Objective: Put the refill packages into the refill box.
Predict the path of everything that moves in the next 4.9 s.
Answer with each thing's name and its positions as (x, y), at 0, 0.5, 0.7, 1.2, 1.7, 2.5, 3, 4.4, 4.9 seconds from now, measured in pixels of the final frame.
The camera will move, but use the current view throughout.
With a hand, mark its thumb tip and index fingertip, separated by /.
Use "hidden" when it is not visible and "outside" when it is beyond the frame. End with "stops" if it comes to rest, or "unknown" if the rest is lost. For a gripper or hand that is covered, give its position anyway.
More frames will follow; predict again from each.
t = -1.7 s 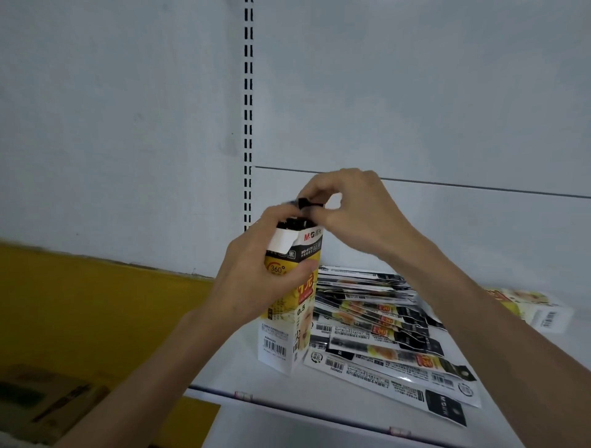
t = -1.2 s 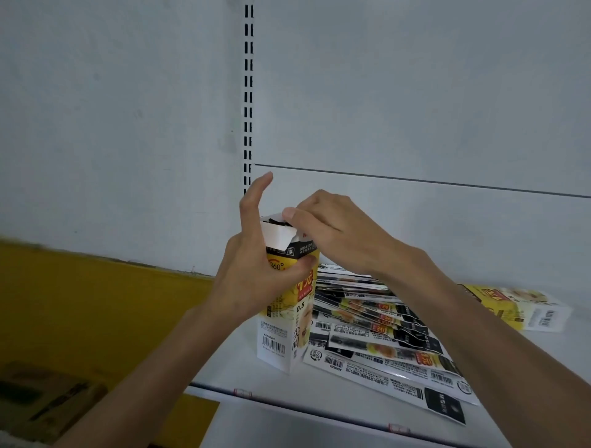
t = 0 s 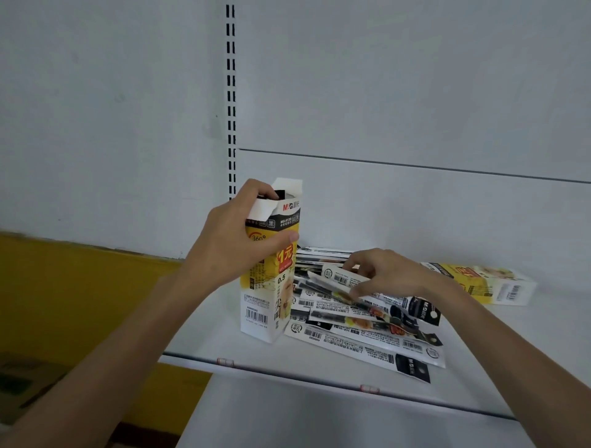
yellow and white refill box: (270, 266) (270, 265) (269, 265) (267, 262) (264, 263) (260, 262) (259, 261) (261, 261) (247, 253)
bunch of black-topped refill packages: (374, 294) (358, 276) (349, 256) (375, 124) (286, 124) (287, 170) (288, 168) (271, 200) hidden
left hand: (297, 230)/(280, 196) (295, 220)/(276, 202) (296, 220)/(281, 192) (291, 231)/(289, 204) (287, 233)/(286, 207) (295, 242)/(271, 175) (299, 251)/(269, 179) (295, 251)/(269, 187) (280, 221)/(226, 184)
right hand: (346, 292)/(337, 266) (366, 275)/(329, 265) (347, 270)/(325, 242) (359, 129)/(356, 133) (270, 137)/(282, 145) (274, 185)/(278, 191) (283, 165)/(282, 144) (266, 180)/(277, 217) (241, 304)/(261, 249)

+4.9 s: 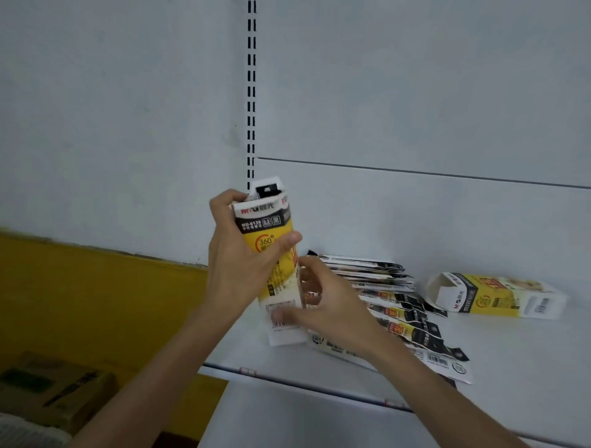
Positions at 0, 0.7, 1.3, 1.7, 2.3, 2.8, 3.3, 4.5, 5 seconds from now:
yellow and white refill box: (274, 266) (528, 328) (550, 330) stops
yellow and white refill box: (499, 296) (499, 296) (506, 292) (491, 249) (364, 241) (319, 291) (339, 302) (283, 258) (281, 276)
left hand: (304, 233)/(252, 196) (492, 349)/(458, 287) (470, 350)/(459, 329) (456, 287)/(450, 271) (353, 269)/(342, 216) (328, 313)/(334, 260) (349, 299)/(362, 255) (291, 200)/(283, 175) (300, 220)/(282, 197)
right hand: (265, 315)/(283, 259) (573, 363)/(527, 302) (505, 292)/(494, 268) (490, 267)/(487, 233) (373, 256)/(362, 217) (314, 274)/(292, 250) (328, 278)/(293, 266) (288, 266)/(290, 246) (371, 327)/(366, 300)

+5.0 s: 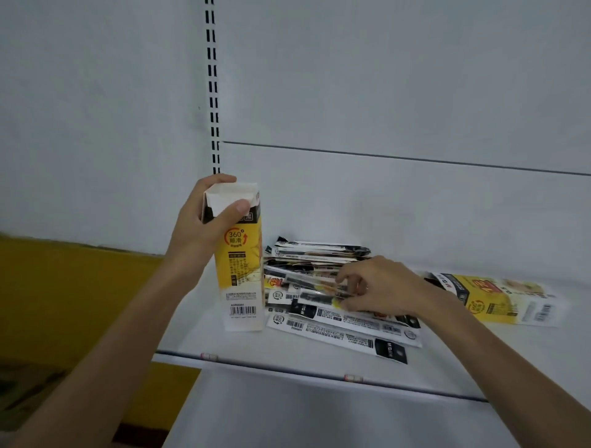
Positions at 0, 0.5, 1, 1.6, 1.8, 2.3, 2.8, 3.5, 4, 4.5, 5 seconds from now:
yellow and white refill box: (238, 259) (245, 260) (245, 260) (248, 259) (249, 259) (256, 260) (246, 261) stops
pair of black-topped refill packages: (332, 288) (350, 287) (358, 285) (361, 105) (330, 69) (295, 99) (252, 191) hidden hidden hidden hidden
pair of black-topped refill packages: hidden hidden (352, 313) (352, 313) (352, 313) (352, 313) (352, 313) (362, 278) (338, 277) (331, 224) (337, 129)
left hand: (256, 201)/(239, 179) (260, 201)/(247, 175) (257, 200)/(245, 173) (267, 204)/(249, 176) (267, 205)/(250, 173) (288, 207)/(265, 176) (261, 200)/(245, 171) (253, 201)/(246, 169) (258, 210)/(251, 206) (254, 212)/(249, 202) (260, 215)/(254, 198)
right hand: (335, 307)/(331, 281) (340, 296)/(326, 283) (342, 280)/(324, 267) (316, 131)/(302, 136) (297, 80)/(278, 103) (276, 117)/(271, 129) (324, 278)/(320, 262) (339, 258)/(342, 261) (320, 292)/(342, 291) (320, 201)/(319, 240) (318, 94)/(314, 104)

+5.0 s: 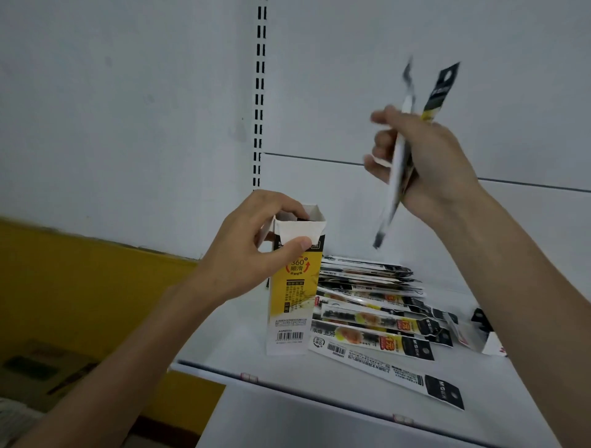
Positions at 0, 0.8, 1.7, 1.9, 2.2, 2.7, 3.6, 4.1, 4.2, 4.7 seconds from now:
yellow and white refill box: (295, 282) (290, 272) (283, 273) (281, 275) (281, 277) (274, 277) (279, 279) (275, 277) (271, 275) (273, 282)
pair of black-topped refill packages: (406, 152) (308, 175) hidden hidden hidden hidden hidden hidden hidden hidden
pair of black-topped refill packages: hidden hidden hidden hidden hidden (362, 291) (372, 294) (367, 237) (350, 208) (373, 126)
left hand: (315, 238)/(308, 219) (314, 228)/(284, 163) (293, 222)/(303, 203) (292, 226)/(302, 203) (296, 230)/(299, 205) (285, 223)/(282, 205) (291, 228)/(288, 210) (294, 229)/(285, 207) (293, 227)/(285, 204) (297, 232)/(292, 214)
right hand: (379, 111)/(373, 122) (293, 179)/(287, 142) (356, 311)/(356, 287) (365, 306)/(367, 297) (362, 286)/(368, 285) (364, 293)/(357, 277) (367, 297)/(358, 284) (365, 256)/(353, 245) (363, 244)/(341, 240) (352, 150)/(336, 143)

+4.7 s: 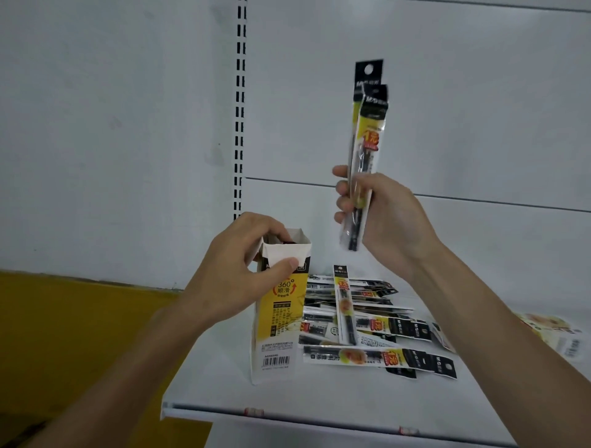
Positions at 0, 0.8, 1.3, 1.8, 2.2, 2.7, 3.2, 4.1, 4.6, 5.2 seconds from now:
pair of black-topped refill packages: (364, 157) (326, 178) (283, 228) hidden hidden hidden hidden hidden hidden hidden
pair of black-topped refill packages: (344, 305) (344, 305) (344, 305) (347, 298) (343, 303) (341, 269) (356, 253) (349, 148) (279, 226) hidden
left hand: (300, 257)/(295, 240) (297, 254)/(295, 239) (305, 249)/(299, 213) (297, 248)/(292, 224) (292, 253)/(289, 229) (289, 254)/(288, 234) (292, 251)/(289, 231) (296, 254)/(288, 247) (295, 254)/(284, 206) (292, 254)/(288, 238)
right hand: (345, 178)/(330, 172) (287, 205)/(291, 202) (289, 207)/(285, 211) (335, 302)/(350, 301) (351, 308)/(348, 298) (348, 265)/(345, 268) (351, 265)/(357, 272) (317, 154)/(309, 172) (288, 210)/(285, 212) (341, 281)/(337, 263)

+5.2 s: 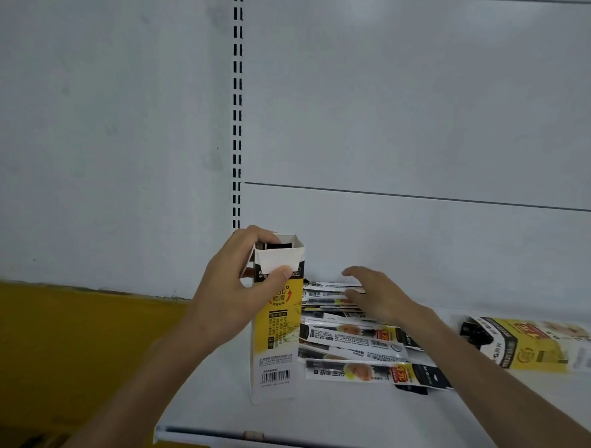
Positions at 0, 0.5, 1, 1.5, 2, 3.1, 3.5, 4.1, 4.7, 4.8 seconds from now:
pair of black-topped refill packages: hidden (337, 293) (346, 288) (343, 310) (345, 256) (332, 163) (334, 159) (285, 205) (279, 224) (265, 223)
left hand: (292, 263)/(287, 247) (286, 262)/(280, 245) (287, 262)/(280, 245) (290, 264)/(284, 246) (292, 264)/(289, 236) (293, 262)/(275, 261) (289, 266)/(275, 259) (291, 266)/(267, 214) (290, 270)/(284, 246) (288, 271)/(283, 246)
right hand: (344, 288)/(340, 269) (340, 297)/(337, 292) (340, 299)/(359, 302) (342, 328)/(335, 310) (326, 280)/(335, 278) (299, 147)/(310, 179) (299, 142)/(318, 179) (277, 226)/(270, 214) (277, 215)/(270, 229) (270, 223)/(258, 234)

